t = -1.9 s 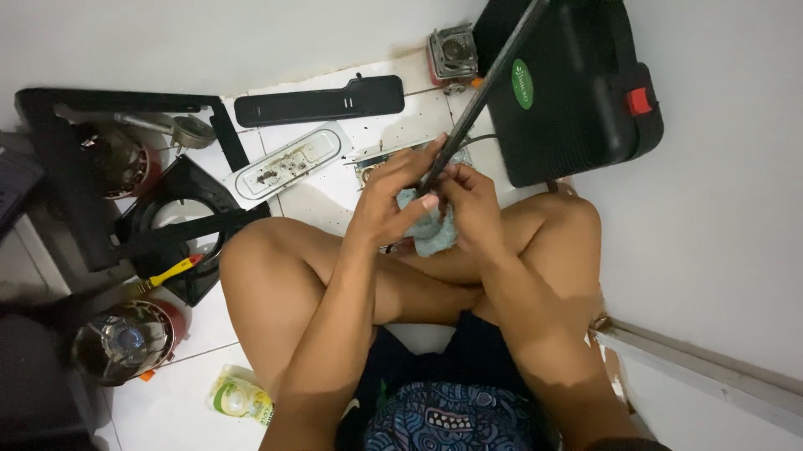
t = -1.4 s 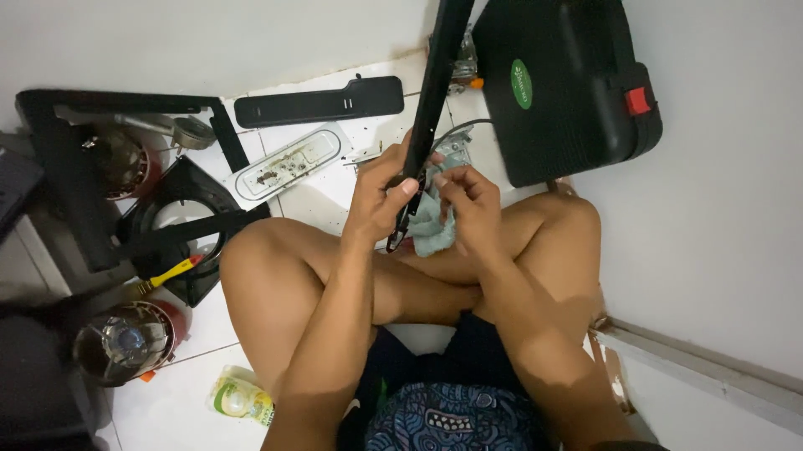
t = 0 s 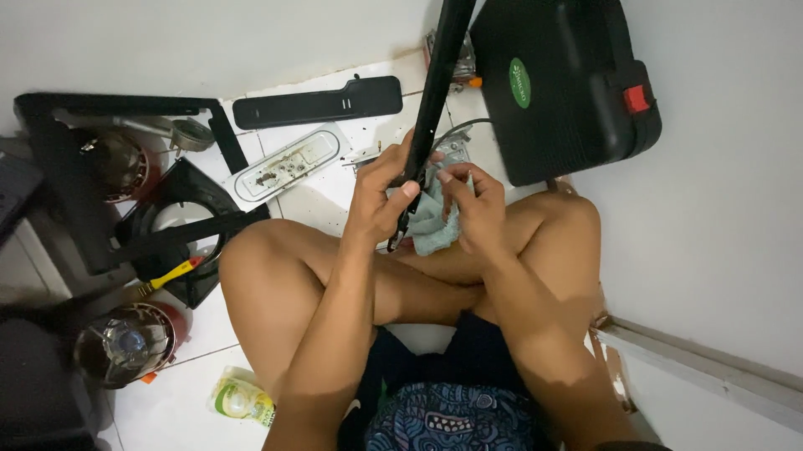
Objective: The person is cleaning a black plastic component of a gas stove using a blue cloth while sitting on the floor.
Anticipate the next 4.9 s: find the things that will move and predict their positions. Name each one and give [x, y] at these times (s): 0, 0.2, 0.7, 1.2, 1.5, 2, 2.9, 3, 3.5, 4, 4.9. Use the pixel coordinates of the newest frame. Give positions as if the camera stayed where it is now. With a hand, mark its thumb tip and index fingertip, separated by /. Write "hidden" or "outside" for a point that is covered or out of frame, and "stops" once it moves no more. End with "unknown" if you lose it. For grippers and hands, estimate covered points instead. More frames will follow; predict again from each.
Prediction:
long black plastic stove panel with cable: [430, 110] [430, 111] [433, 112] [418, 116] [407, 115] [392, 112] [401, 112] [404, 111] [413, 107] [409, 103] [426, 111]
light blue cloth: [433, 223] [434, 224] [436, 224] [438, 226] [442, 221] [453, 212] [441, 193] [440, 192] [449, 181] [456, 186] [441, 212]
left hand: [418, 181]/[424, 129] [416, 181]/[426, 136] [418, 177]/[436, 152] [410, 166]/[430, 180] [392, 170]/[413, 168] [379, 178]/[426, 166] [394, 166]/[418, 146] [383, 171]/[390, 157] [396, 160]/[408, 128] [393, 163]/[402, 132] [403, 164]/[419, 139]
right hand: [444, 171]/[442, 178] [432, 178]/[433, 175] [432, 180]/[430, 176] [430, 181]/[428, 178] [448, 181]/[455, 162] [491, 227]/[499, 181] [457, 171]/[444, 167] [445, 177]/[445, 161] [458, 191]/[448, 178] [487, 171]/[474, 189] [444, 199]/[446, 185]

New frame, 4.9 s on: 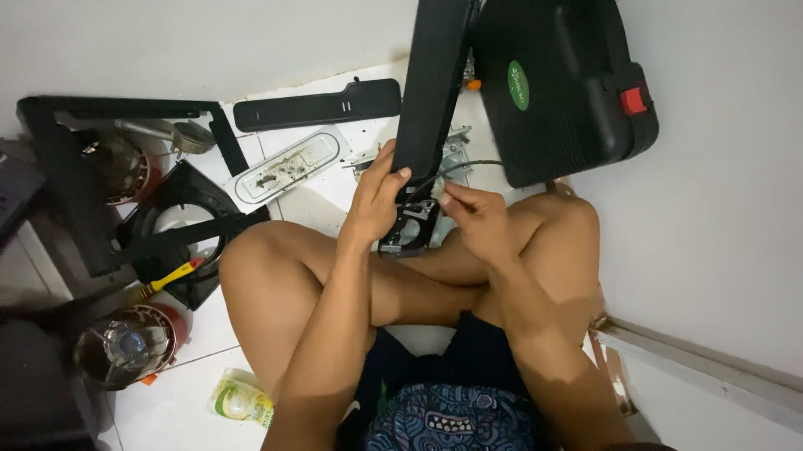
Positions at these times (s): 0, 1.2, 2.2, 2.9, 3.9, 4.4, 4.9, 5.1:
long black plastic stove panel with cable: [425, 113] [427, 121] [387, 120] [416, 116] [431, 116] [394, 114] [395, 114] [401, 121]
light blue cloth: [440, 213] [440, 196] [437, 215] [432, 226] [428, 228] [427, 221] [433, 213] [436, 210]
left hand: [402, 166]/[419, 141] [410, 166]/[431, 148] [373, 155]/[406, 148] [403, 162]/[430, 157] [411, 170]/[423, 138] [381, 150]/[417, 145] [376, 155]/[381, 140] [380, 159]/[385, 143]
right hand: [444, 201]/[445, 186] [438, 179]/[437, 176] [436, 194]/[440, 181] [434, 194]/[435, 178] [429, 188]/[433, 172] [427, 184]/[414, 178] [428, 181]/[424, 183] [435, 183]/[430, 186]

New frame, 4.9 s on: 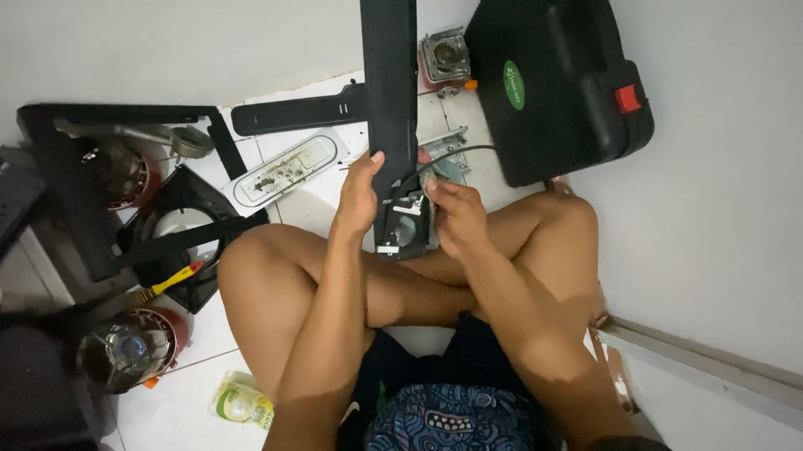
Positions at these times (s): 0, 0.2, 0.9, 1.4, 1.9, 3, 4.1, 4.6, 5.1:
long black plastic stove panel with cable: [391, 115] [398, 122] [389, 124] [389, 118] [415, 134] [397, 127] [415, 132] [390, 134] [415, 149]
light blue cloth: [430, 213] [434, 210] [437, 209] [443, 207] [438, 222] [438, 222] [423, 199] [460, 208] [507, 179]
left hand: [373, 156]/[378, 141] [377, 160]/[383, 144] [366, 157]/[373, 140] [376, 154]/[390, 130] [398, 159]/[410, 154] [368, 141]/[404, 142] [408, 149]/[407, 152] [361, 143]/[401, 158] [383, 158]/[428, 186]
right hand: [425, 181]/[421, 184] [432, 183]/[428, 186] [457, 180]/[446, 195] [473, 177]/[472, 164] [456, 199]/[464, 185] [460, 210]/[471, 204] [416, 192]/[425, 179] [511, 178]/[513, 170] [568, 137]/[572, 114]

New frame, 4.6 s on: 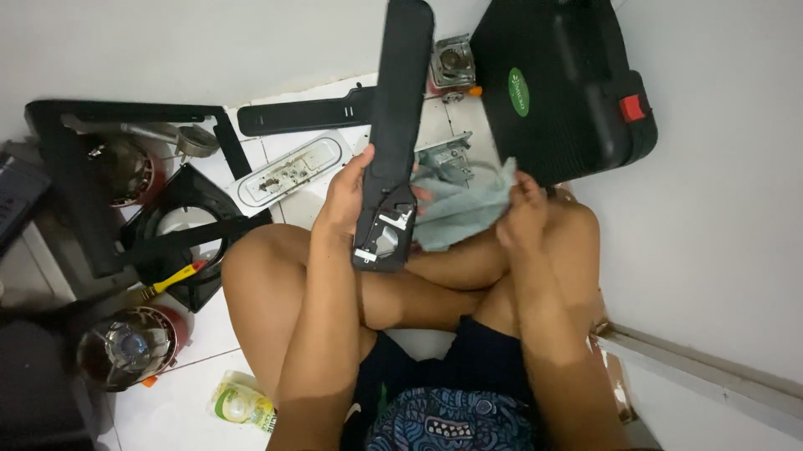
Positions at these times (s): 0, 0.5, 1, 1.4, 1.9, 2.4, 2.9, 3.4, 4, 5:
long black plastic stove panel with cable: [395, 135] [419, 150] [420, 202] [404, 140] [383, 161] [374, 152] [378, 146] [332, 152] [380, 166] [387, 175]
light blue cloth: [462, 210] [510, 181] [449, 183] [435, 209] [399, 236] [407, 208] [428, 195] [419, 213] [455, 196] [405, 154]
left hand: [366, 143]/[406, 159] [389, 158]/[431, 186] [411, 179]/[443, 210] [356, 142]/[395, 170] [340, 131]/[419, 135] [338, 143]/[380, 125] [358, 144]/[391, 135] [283, 136]/[326, 122] [332, 134]/[376, 133] [368, 142]/[382, 140]
right hand: [513, 181]/[515, 174] [571, 141]/[575, 119] [458, 176]/[432, 145] [450, 192]/[443, 179] [410, 218]/[397, 200] [395, 230]/[397, 195] [390, 216]/[382, 169] [422, 246]/[415, 233] [455, 191]/[477, 171] [402, 174]/[389, 142]

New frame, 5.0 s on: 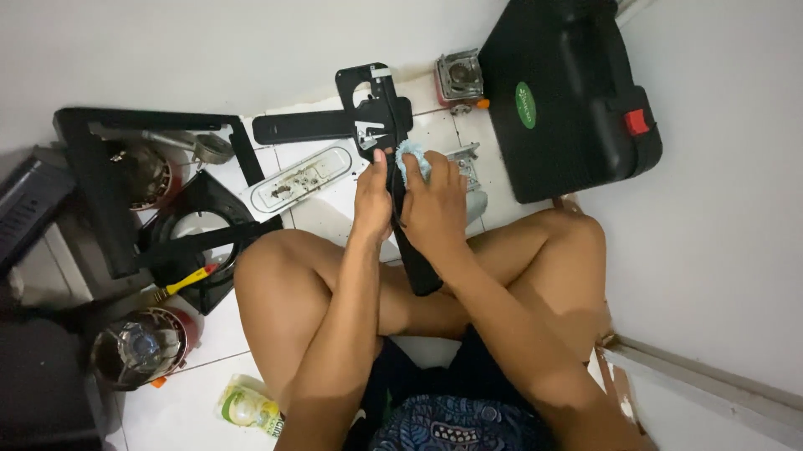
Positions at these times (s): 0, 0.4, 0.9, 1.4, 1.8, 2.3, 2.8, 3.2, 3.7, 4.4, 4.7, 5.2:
long black plastic stove panel with cable: [398, 183] [396, 182] [400, 183] [399, 186] [400, 186] [416, 199] [421, 208] [416, 216] [412, 212] [407, 205] [413, 206] [428, 213]
light blue cloth: [417, 163] [417, 176] [420, 161] [420, 183] [443, 233] [457, 204] [457, 226] [422, 185] [415, 186] [444, 214] [445, 233] [456, 237]
left hand: [380, 151]/[394, 149] [375, 150]/[393, 148] [380, 154]/[397, 152] [376, 155]/[396, 153] [376, 155]/[399, 155] [403, 168]/[429, 172] [392, 159]/[403, 168] [391, 154]/[398, 161] [385, 155]/[405, 168] [357, 156]/[427, 177] [367, 155]/[440, 182] [397, 162]/[452, 176]
right hand: [413, 182]/[401, 151] [418, 198]/[403, 173] [419, 181]/[406, 154] [424, 206]/[409, 183] [434, 260]/[420, 241] [462, 190]/[449, 169] [460, 230]/[448, 220] [429, 199]/[417, 180] [427, 203]/[410, 184] [449, 168]/[439, 153] [427, 181]/[419, 167] [422, 186]/[419, 171]

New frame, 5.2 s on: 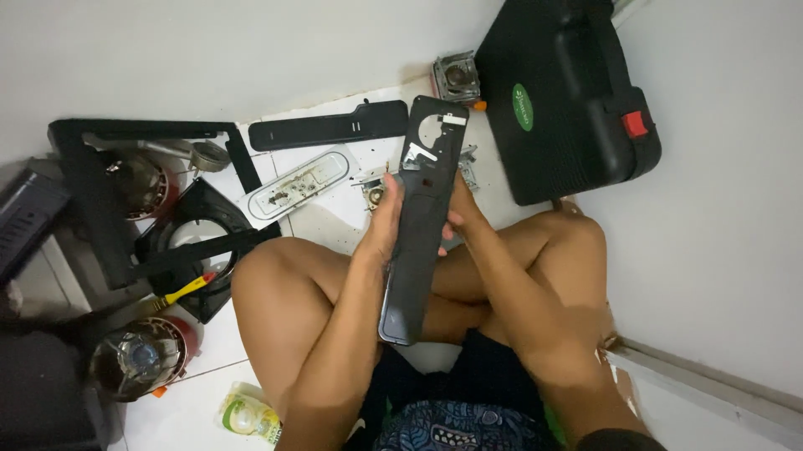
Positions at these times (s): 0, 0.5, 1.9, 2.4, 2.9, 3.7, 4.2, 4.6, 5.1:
long black plastic stove panel with cable: [422, 215] [417, 214] [403, 213] [405, 207] [395, 202] [391, 192] [401, 193] [399, 200] [400, 200]
light blue cloth: [452, 238] [446, 237] [413, 197] [460, 200] [418, 214] [406, 221] [439, 203] [396, 165] [398, 166]
left hand: [389, 166]/[445, 177] [385, 168]/[440, 179] [384, 143]/[391, 154] [341, 159]/[426, 171] [353, 158]/[410, 151] [380, 157]/[394, 162] [405, 168]/[408, 170] [400, 175]/[404, 183] [399, 180]/[402, 172]
right hand: [417, 188]/[413, 173] [427, 170]/[425, 172] [413, 203]/[406, 193] [470, 169]/[470, 155] [414, 221]/[409, 213] [404, 230]/[401, 220] [434, 182]/[433, 169] [405, 170]/[396, 164] [402, 170]/[395, 165]

